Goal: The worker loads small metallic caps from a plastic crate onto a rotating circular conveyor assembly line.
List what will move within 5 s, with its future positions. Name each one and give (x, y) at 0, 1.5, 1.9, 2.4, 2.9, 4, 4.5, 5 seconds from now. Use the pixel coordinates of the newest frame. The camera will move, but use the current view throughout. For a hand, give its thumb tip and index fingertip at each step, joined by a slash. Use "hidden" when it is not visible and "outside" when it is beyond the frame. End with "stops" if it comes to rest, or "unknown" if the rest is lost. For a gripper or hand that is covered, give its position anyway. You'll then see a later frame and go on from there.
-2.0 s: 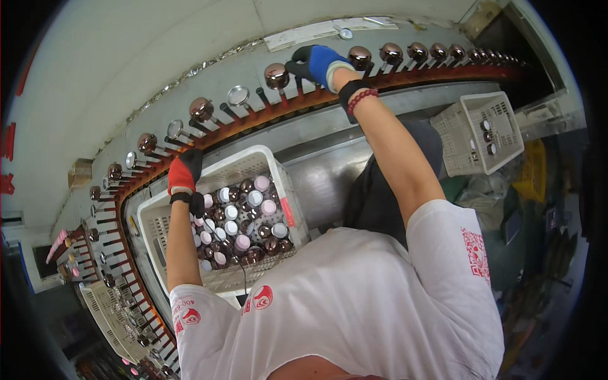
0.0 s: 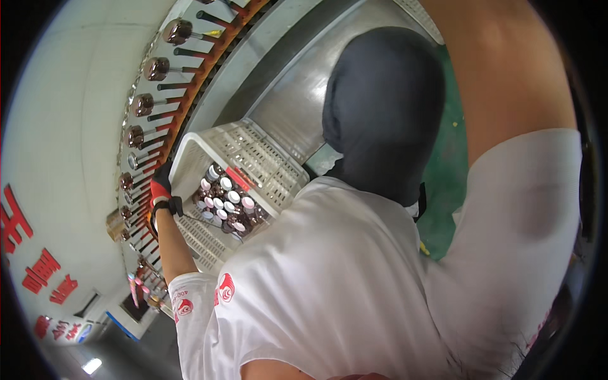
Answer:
large white plastic crate of caps: (233, 195) (233, 195) (226, 189) (218, 193) (226, 192) (225, 196) (228, 204) (223, 184)
shiny copper cap: hidden (144, 162) (149, 188) (216, 212) hidden hidden hidden hidden
left hand: (162, 171)/(166, 163) (148, 168)/(133, 166) (154, 183)/(141, 177) (174, 198)/(155, 187) (165, 196)/(159, 191) (163, 167)/(156, 164) (163, 141)/(150, 134) (172, 131)/(150, 121)
right hand: (210, 3)/outside (222, 154)/(209, 150) (250, 182)/(244, 182) (243, 184)/(235, 185) (249, 186)/(238, 186) (247, 183)/(244, 181) (247, 189)/(244, 186) (246, 172)/(242, 170)

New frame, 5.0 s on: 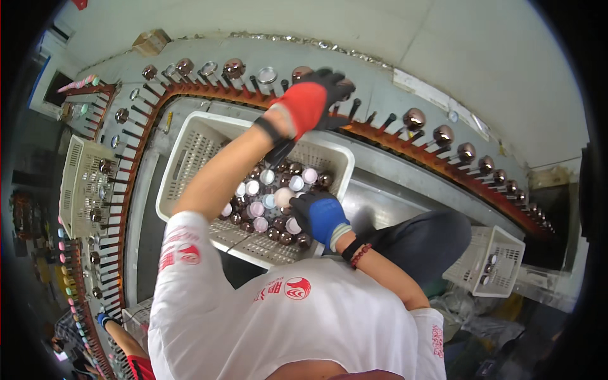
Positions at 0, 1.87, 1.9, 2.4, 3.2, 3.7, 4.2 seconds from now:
large white plastic crate of caps: (258, 190) (237, 186) (238, 187) (246, 197) (239, 188) (267, 197) (267, 197)
shiny copper cap: hidden hidden hidden (399, 131) (333, 94) hidden hidden
shiny copper cap: hidden hidden hidden (392, 139) (392, 139) (392, 139) (328, 106)
shiny copper cap: hidden hidden hidden (472, 184) (472, 184) (403, 130) (325, 180)
left hand: (332, 123)/(341, 92) (251, 228)/(247, 222) (253, 223)/(250, 217) (324, 109)/(330, 81) (342, 110)/(341, 90) (314, 136)/(326, 123) (293, 95)/(288, 90)
right hand: (295, 217)/(293, 210) (293, 203)/(294, 199) (293, 204)/(294, 200) (287, 214)/(291, 213) (279, 208)/(278, 204) (390, 121)/(398, 112) (286, 179)/(293, 164)

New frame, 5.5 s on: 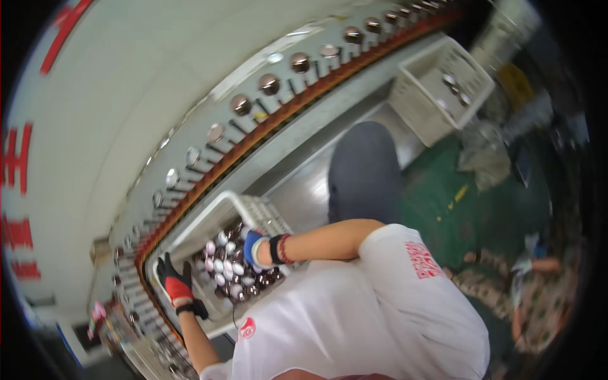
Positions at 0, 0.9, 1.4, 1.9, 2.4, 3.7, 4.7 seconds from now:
large white plastic crate of caps: (226, 261) (235, 251) stops
shiny copper cap: (269, 85) (181, 155) hidden hidden hidden hidden hidden
left hand: (189, 266)/(168, 254) (170, 267)/(162, 260) (165, 175)/(161, 162) (145, 211)/(142, 204) (170, 211)/(159, 191) (206, 220)/(208, 208) (219, 185)/(219, 173)
right hand: (256, 263)/(250, 259) (189, 155)/(191, 144) (456, 94)/(448, 93) (502, 116)/(490, 92) (172, 157)/(166, 134) (217, 121)/(222, 109) (344, 200)/(338, 176)

